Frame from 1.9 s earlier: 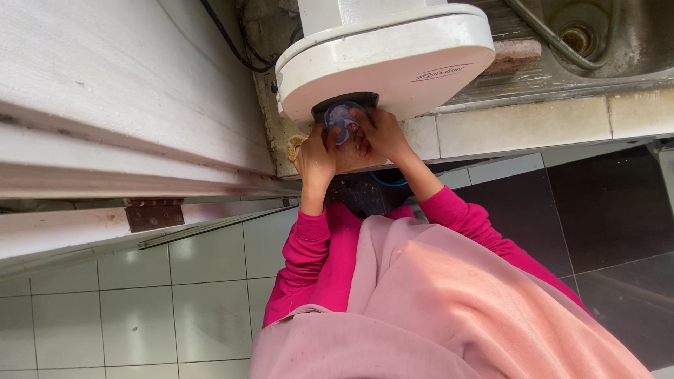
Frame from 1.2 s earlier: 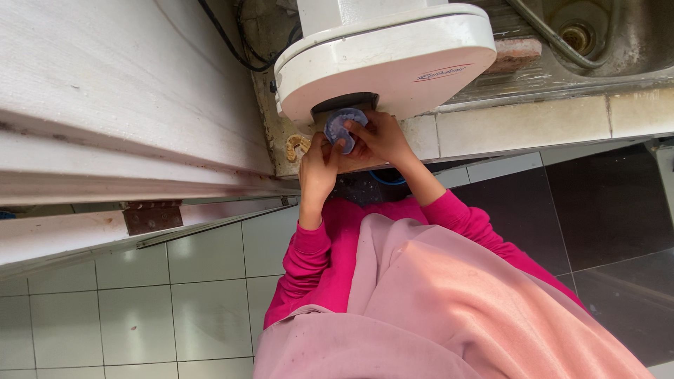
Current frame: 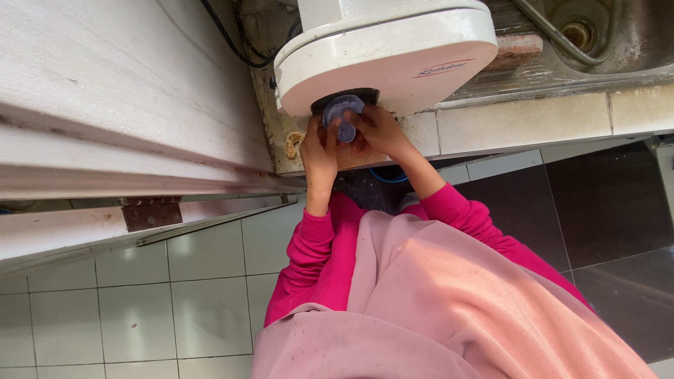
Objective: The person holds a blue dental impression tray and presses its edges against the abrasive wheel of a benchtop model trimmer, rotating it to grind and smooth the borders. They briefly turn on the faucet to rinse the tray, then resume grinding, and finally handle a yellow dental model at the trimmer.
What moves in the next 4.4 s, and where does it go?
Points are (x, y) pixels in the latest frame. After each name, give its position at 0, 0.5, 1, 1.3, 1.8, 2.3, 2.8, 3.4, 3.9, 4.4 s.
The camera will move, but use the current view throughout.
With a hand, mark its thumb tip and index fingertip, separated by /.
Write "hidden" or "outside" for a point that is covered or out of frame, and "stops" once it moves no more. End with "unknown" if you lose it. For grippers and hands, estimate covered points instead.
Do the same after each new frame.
left hand: (336, 122)/(330, 120) (342, 130)/(333, 107) (331, 124)/(325, 108) (331, 124)/(330, 127) (329, 120)/(336, 126) (331, 117)/(334, 129) (331, 116)/(333, 128) (328, 119)/(335, 125) stops
right hand: (348, 115)/(349, 128) (357, 121)/(350, 113) (351, 122)/(348, 120) (352, 118)/(349, 119) (351, 118)/(350, 123) (354, 118)/(351, 120) (354, 118)/(351, 120) (349, 116)/(346, 120) (353, 119)/(350, 117) (355, 117)/(352, 117)

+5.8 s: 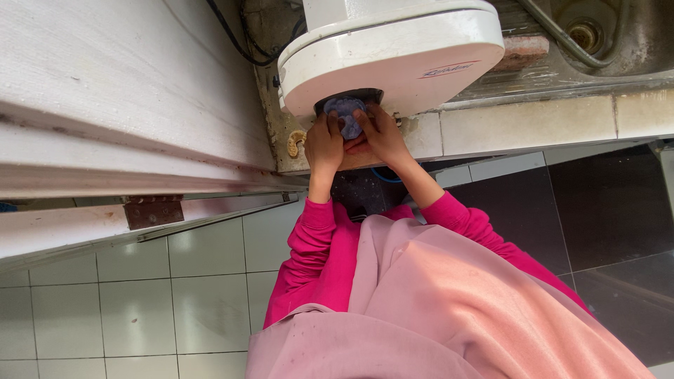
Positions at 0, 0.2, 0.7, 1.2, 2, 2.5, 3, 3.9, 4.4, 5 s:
left hand: (333, 113)/(338, 122) (332, 113)/(337, 120) (332, 114)/(337, 122) (332, 115)/(336, 118) (333, 109)/(332, 117) (335, 108)/(335, 112) (329, 108)/(328, 112) (328, 108)/(330, 115) (331, 107)/(332, 108) (334, 127)/(333, 123)
right hand: (356, 111)/(356, 108) (359, 112)/(354, 111) (356, 109)/(352, 109) (358, 123)/(355, 115) (353, 124)/(354, 122) (354, 124)/(353, 121) (352, 119)/(348, 118) (352, 111)/(349, 118) (354, 121)/(353, 116) (355, 121)/(351, 125)

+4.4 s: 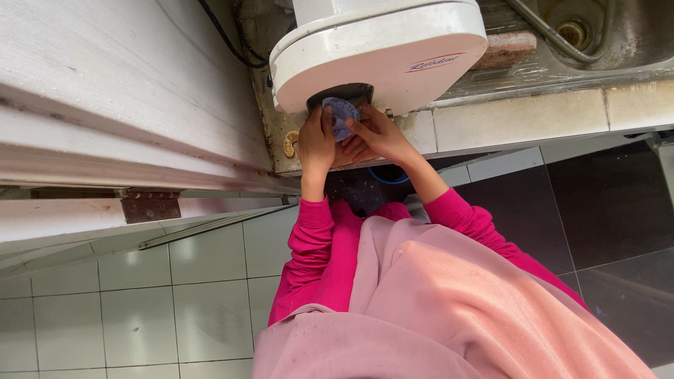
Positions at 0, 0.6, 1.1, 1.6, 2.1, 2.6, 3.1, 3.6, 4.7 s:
left hand: (327, 108)/(328, 109) (330, 126)/(329, 122) (325, 121)/(325, 126) (325, 119)/(323, 123) (332, 119)/(320, 117) (329, 118)/(322, 117) (330, 121)/(325, 121) stops

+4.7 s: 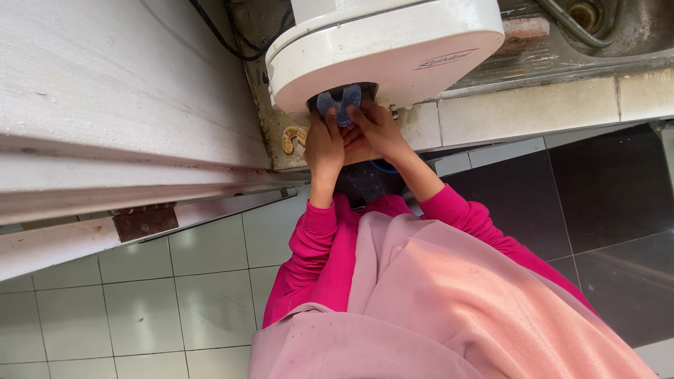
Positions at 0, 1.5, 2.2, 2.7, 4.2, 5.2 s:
blue dental impression tray: (340, 105) (338, 103) (336, 106) (339, 113) (340, 109) (334, 91)
left hand: (331, 110)/(327, 115) (330, 105)/(323, 110) (331, 110)/(324, 116) (343, 121)/(337, 120) (340, 115)/(337, 113) (338, 80)/(337, 82)
right hand: (351, 108)/(345, 114) (350, 106)/(343, 108) (349, 107)/(345, 110) (352, 105)/(350, 120) (351, 103)/(353, 121) (339, 86)/(339, 87)

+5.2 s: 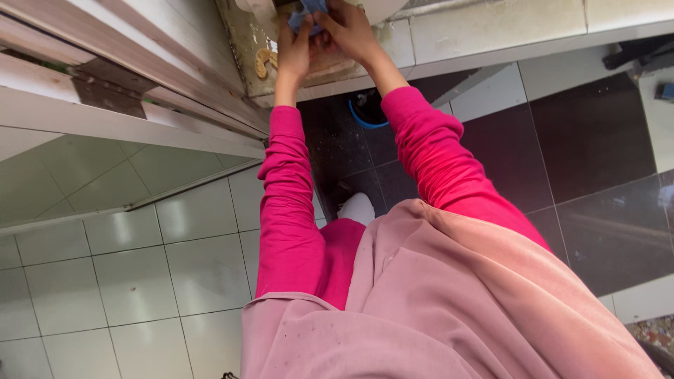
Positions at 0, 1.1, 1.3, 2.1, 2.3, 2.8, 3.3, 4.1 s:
blue dental impression tray: (307, 16) (367, 74) (385, 90) (340, 95) (339, 92) (325, 64) (311, 40) (320, 49)
left hand: (311, 2)/(310, 8) (348, 81)/(358, 83) (351, 90)/(363, 89) (324, 106)/(329, 103) (322, 103)/(328, 101) (313, 74)/(315, 71) (307, 54)/(303, 48) (317, 60)/(312, 59)
right hand: (312, 8)/(312, 12) (376, 74)/(371, 79) (399, 84)/(394, 91) (351, 94)/(348, 97) (350, 90)/(347, 93) (336, 58)/(331, 63) (323, 33)/(317, 43) (329, 38)/(322, 47)

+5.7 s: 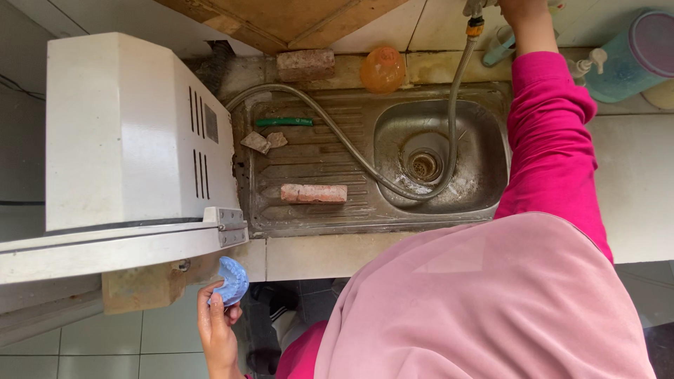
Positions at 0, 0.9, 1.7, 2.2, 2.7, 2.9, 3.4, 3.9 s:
blue dental impression tray: (231, 281) (194, 296) (181, 243) stops
left hand: (215, 295)/(225, 286) (183, 312)/(188, 300) (174, 256)/(173, 249) (178, 260)/(177, 256) (178, 259)/(182, 254) stops

